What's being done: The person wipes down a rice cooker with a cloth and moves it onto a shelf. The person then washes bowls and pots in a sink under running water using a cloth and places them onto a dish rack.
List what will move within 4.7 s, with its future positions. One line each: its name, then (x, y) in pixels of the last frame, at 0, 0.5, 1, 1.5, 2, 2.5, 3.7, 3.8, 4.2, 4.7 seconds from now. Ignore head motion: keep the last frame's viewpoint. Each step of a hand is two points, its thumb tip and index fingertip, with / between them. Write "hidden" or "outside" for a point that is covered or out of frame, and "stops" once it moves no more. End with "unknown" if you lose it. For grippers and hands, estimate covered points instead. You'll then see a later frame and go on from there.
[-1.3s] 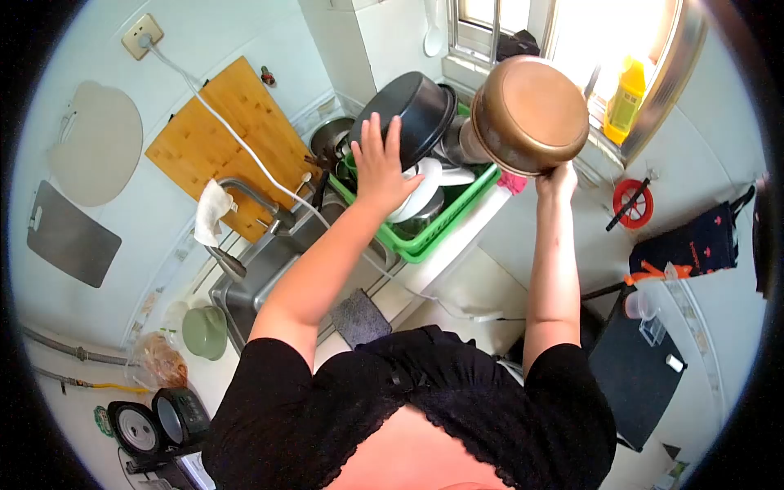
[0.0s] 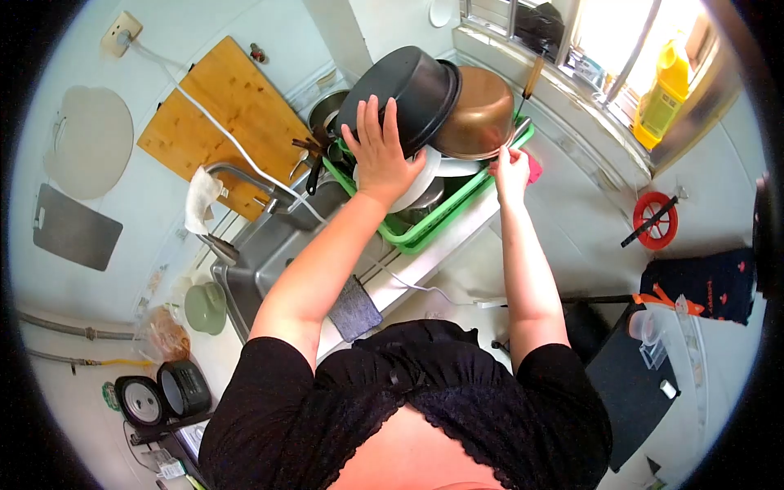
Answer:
black inner pot: (399, 98) (386, 108) stops
white bowl of food with chopsticks: hidden (247, 419) (247, 419) (247, 419) (247, 419) (246, 421) outside outside outside outside
left hand: (421, 152)/(391, 103) (337, 253)/(325, 233) (277, 396)/(279, 387) (333, 476)/(335, 474) (460, 444)/(465, 439) (450, 468)/(452, 464) (498, 408)/(494, 406) (494, 424)/(490, 423) (507, 474)/(506, 469) (499, 457)/(495, 453)
right hand: (502, 147)/(506, 151) (442, 208)/(446, 209) (295, 369)/(299, 368) (291, 411)/(293, 409) (275, 424)/(280, 421) (252, 416)/(256, 418) outside outside outside outside

